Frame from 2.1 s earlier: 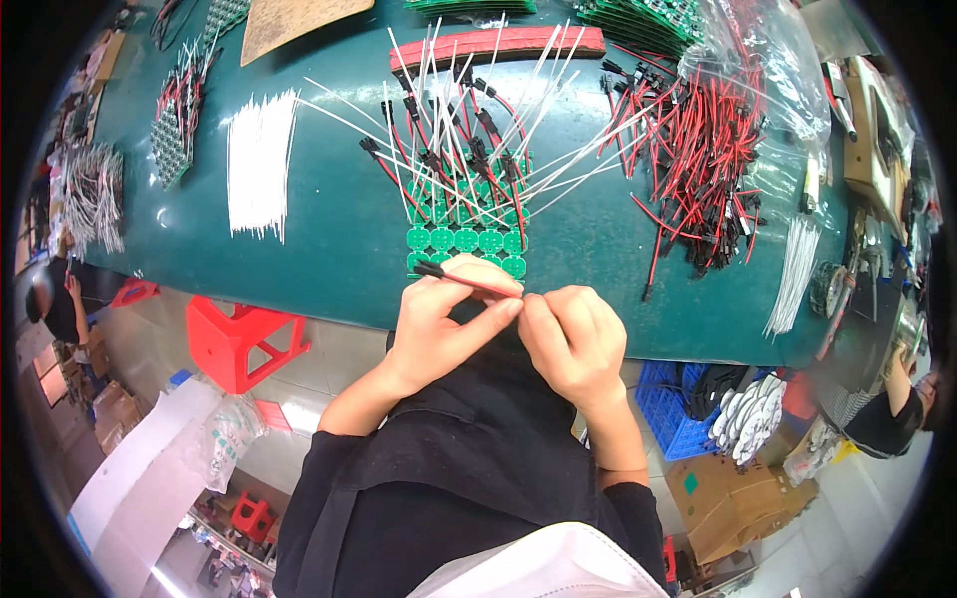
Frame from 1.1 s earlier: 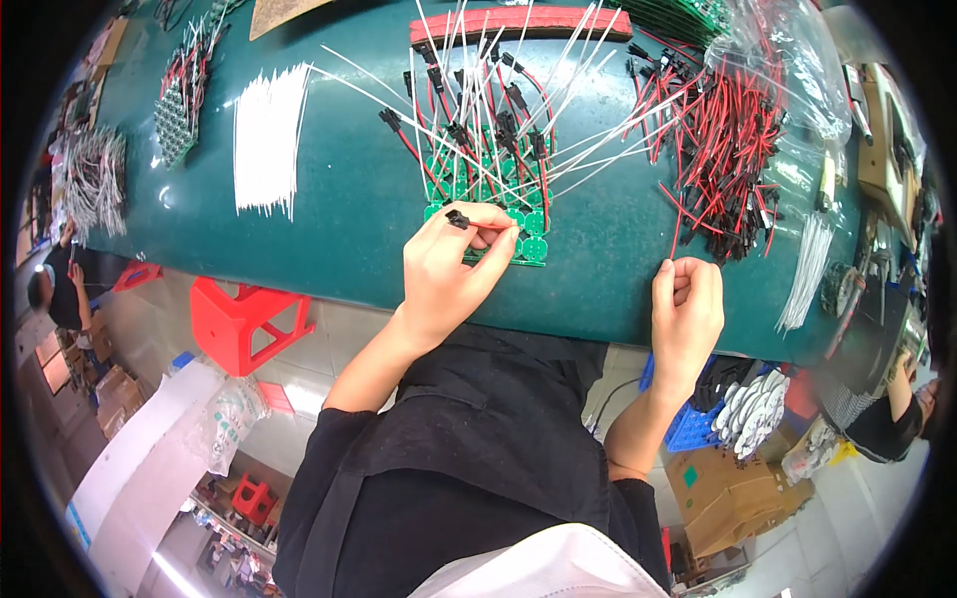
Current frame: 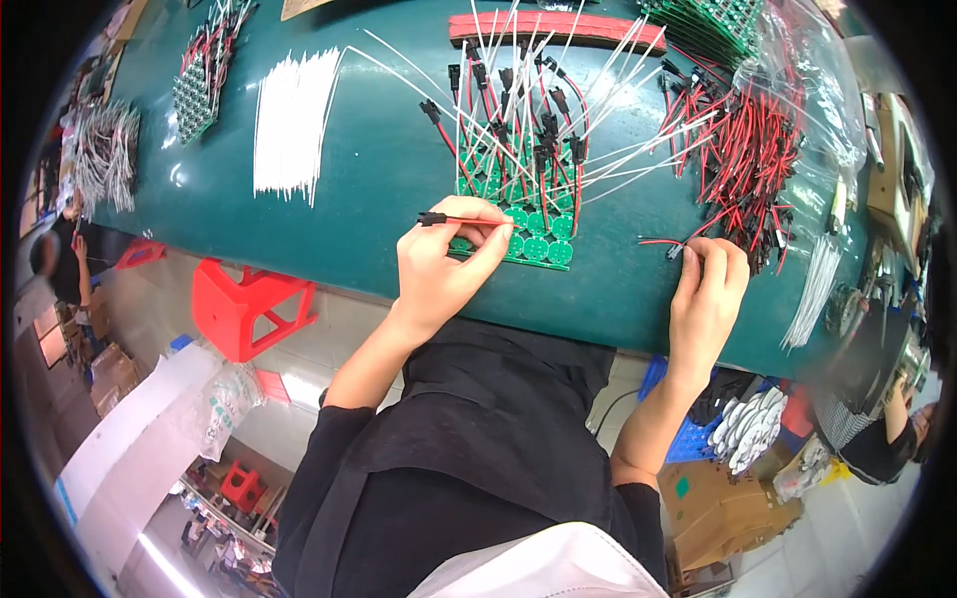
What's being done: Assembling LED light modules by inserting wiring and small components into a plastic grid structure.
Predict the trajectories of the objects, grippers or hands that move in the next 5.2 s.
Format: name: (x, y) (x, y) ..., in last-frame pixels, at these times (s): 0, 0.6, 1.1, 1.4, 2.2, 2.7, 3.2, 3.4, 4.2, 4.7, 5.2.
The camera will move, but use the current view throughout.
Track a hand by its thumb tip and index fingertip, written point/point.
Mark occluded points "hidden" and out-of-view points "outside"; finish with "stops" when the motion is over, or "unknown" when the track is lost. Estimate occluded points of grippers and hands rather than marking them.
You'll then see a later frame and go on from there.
red-black wire with black connector: (464, 220) (474, 232) (510, 186) stops
red-black wire with black connector: (661, 242) (677, 232) (663, 283) (601, 333) (440, 272) (425, 247) (443, 225) (447, 227) (486, 169) stops
red-black wire with black connector: (706, 226) (706, 231) (672, 276) (620, 294) (535, 296) (500, 315) (676, 283) (681, 282) (525, 267) (411, 219) (419, 221)
left hand: (502, 231)/(495, 217) (508, 230)/(501, 219) (516, 226)/(506, 218) (523, 248)/(519, 234) (495, 290)/(500, 272) (489, 271)/(488, 250) (485, 226)/(480, 219) (484, 226)/(478, 220) (503, 269)/(495, 234) (463, 229)/(456, 219) (463, 224)/(457, 217)
right hand: (692, 251)/(700, 240) (696, 272)/(707, 274) (649, 325)/(650, 337) (600, 339)/(598, 359) (533, 306)/(543, 283) (539, 294)/(540, 269) (655, 284)/(659, 265) (662, 282)/(664, 259) (544, 304)/(545, 280) (563, 262)/(572, 261) (579, 257)/(585, 259)

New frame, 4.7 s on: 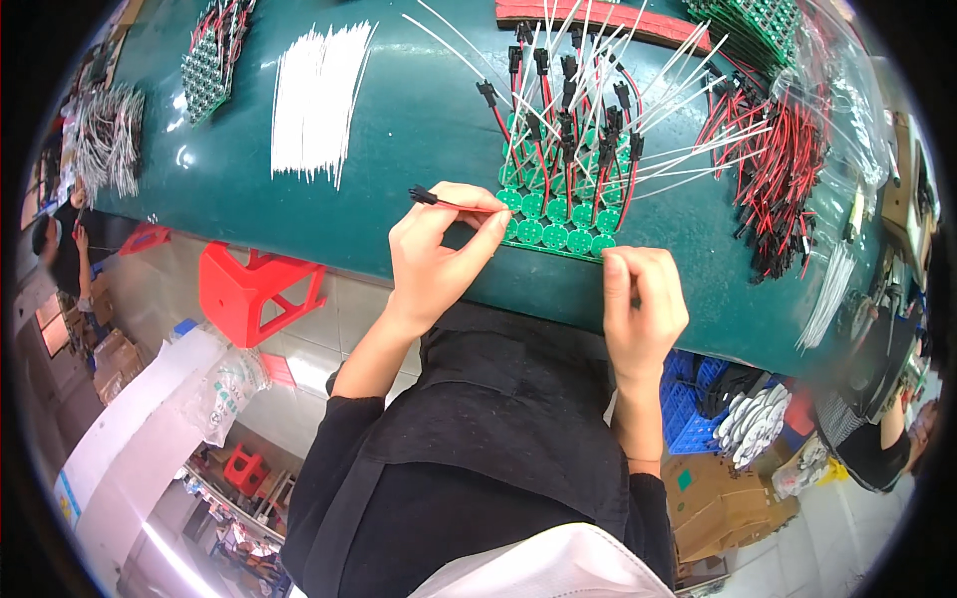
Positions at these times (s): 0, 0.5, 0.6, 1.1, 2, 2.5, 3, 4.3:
red-black wire with black connector: (456, 205) (464, 207) (462, 209) (463, 219) (514, 147) stops
left hand: (502, 217)/(497, 206) (502, 211)/(497, 204) (503, 211)/(498, 204) (502, 213)/(496, 207) (498, 204)/(482, 179) (529, 202)/(508, 173) (297, 139)/(295, 138) (440, 190)/(440, 173)
right hand: (603, 256)/(613, 256) (618, 252)/(623, 253) (618, 252)/(623, 254) (616, 253)/(622, 255) (702, 267)/(707, 266) (820, 317)/(824, 317) (834, 321)/(838, 323) (670, 268)/(677, 255)

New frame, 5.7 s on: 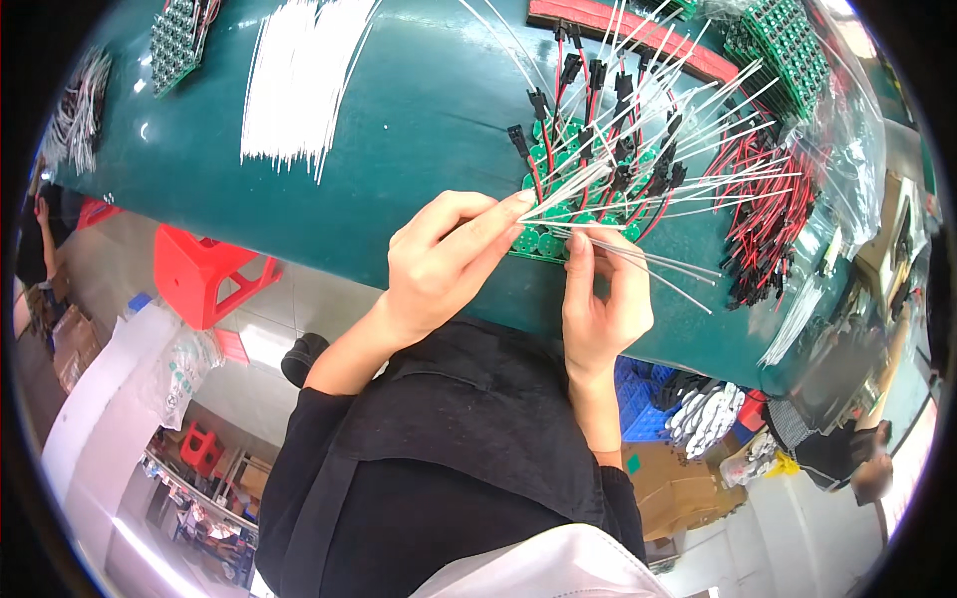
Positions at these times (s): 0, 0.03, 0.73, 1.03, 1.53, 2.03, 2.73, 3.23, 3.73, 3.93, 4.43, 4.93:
small bunch of white wires: (565, 194) (566, 195) (479, 243) (489, 245) (561, 242) (508, 257) (563, 226) (529, 261) (553, 219) (557, 214) (567, 241) (590, 237)
small bunch of gray wires: (643, 257) (643, 258) (626, 250) (619, 241) (660, 254) (645, 247) (661, 256) hidden hidden hidden hidden hidden
single gray wire: hidden hidden hidden hidden hidden hidden hidden hidden (793, 309) (781, 324) (722, 302) (682, 263)
left hand: (509, 227)/(521, 201) (511, 228)/(523, 202) (528, 231)/(529, 221) (530, 232)/(532, 221) (533, 234)/(537, 219) (555, 240)/(554, 231) (562, 238)/(576, 219) (572, 245)/(578, 234) (578, 238)/(588, 218) (582, 238)/(585, 202) (599, 242)/(604, 234) (602, 241)/(607, 228)
right hand: (574, 236)/(588, 228) (574, 237)/(588, 228) (565, 232)/(581, 227) (565, 233)/(581, 222) (596, 235)/(615, 231) (589, 239)/(610, 231) (611, 238)/(629, 238) (665, 257)/(688, 246) (779, 333)/(783, 337) (780, 343)/(782, 347) (689, 284)/(696, 285) (644, 250)/(656, 254)

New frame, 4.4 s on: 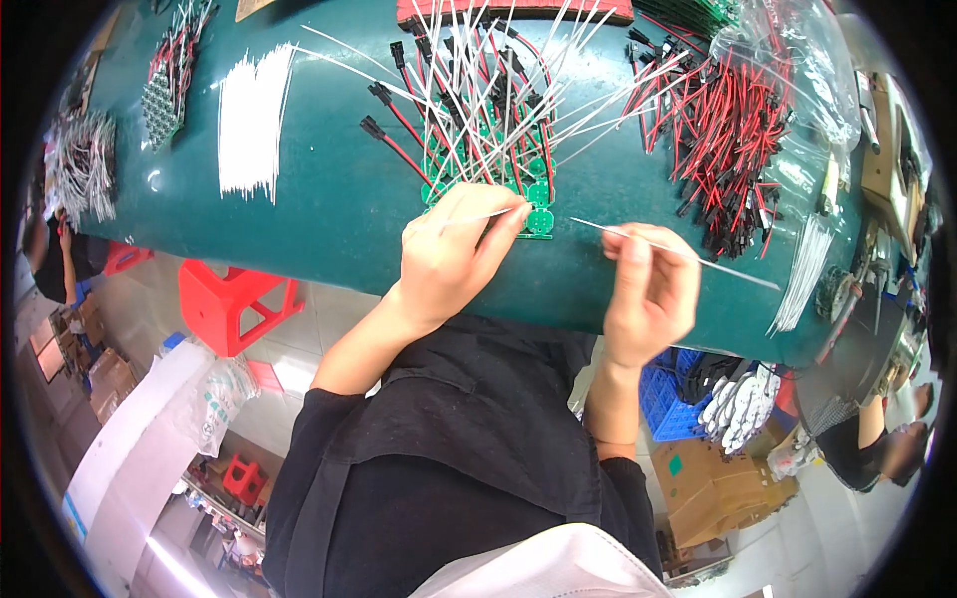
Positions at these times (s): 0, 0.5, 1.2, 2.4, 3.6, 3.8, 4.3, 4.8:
small bunch of white wires: (481, 215) (505, 207) hidden hidden hidden hidden hidden hidden
single gray wire: (676, 251) (622, 217) hidden hidden hidden hidden hidden hidden
red-black wire with black connector: hidden hidden hidden (498, 273) (511, 196) (513, 185) stops
red-black wire with black connector: hidden hidden hidden (620, 226) (650, 245) (610, 244) (431, 231) (446, 223)
left hand: (520, 212)/(516, 201) (524, 211)/(516, 194) (511, 253)/(525, 242) (536, 286)/(542, 273) (520, 218)/(512, 202) (519, 222)/(509, 199) (488, 228)/(490, 213) (485, 218)/(482, 206)
right hand: (630, 238)/(639, 237) (576, 212)/(588, 213) (614, 162)/(626, 165) (544, 284)/(565, 281) (623, 280)/(627, 282) (580, 281)/(592, 276) (622, 219)/(642, 215) (648, 225)/(663, 228)

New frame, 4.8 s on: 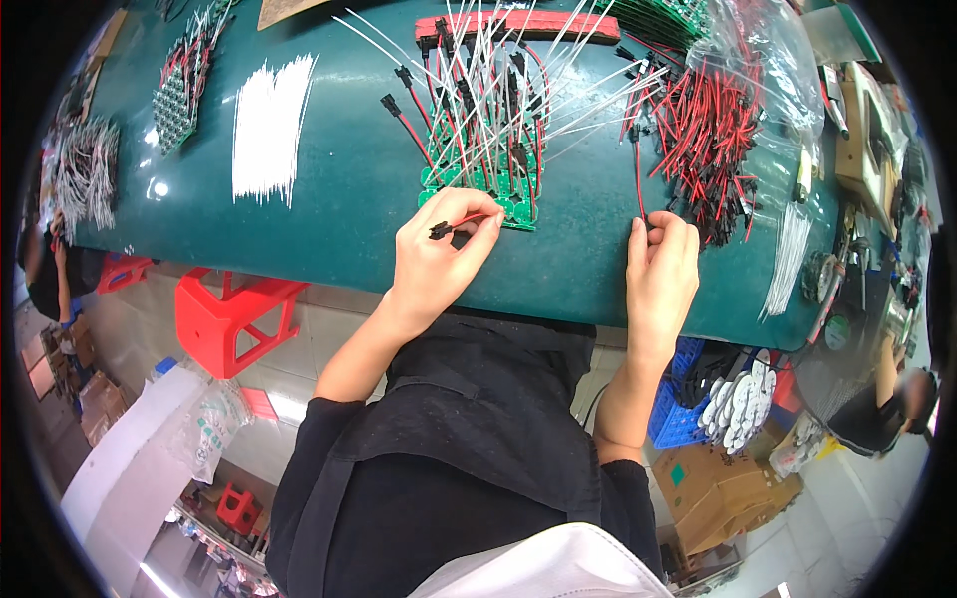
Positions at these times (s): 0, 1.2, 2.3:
red-black wire with black connector: (464, 221) (515, 175) (515, 175)
red-black wire with black connector: (639, 176) (460, 220) (469, 203)
right hand: (642, 223)/(656, 225) (554, 227)/(566, 224) (655, 268)/(662, 264)

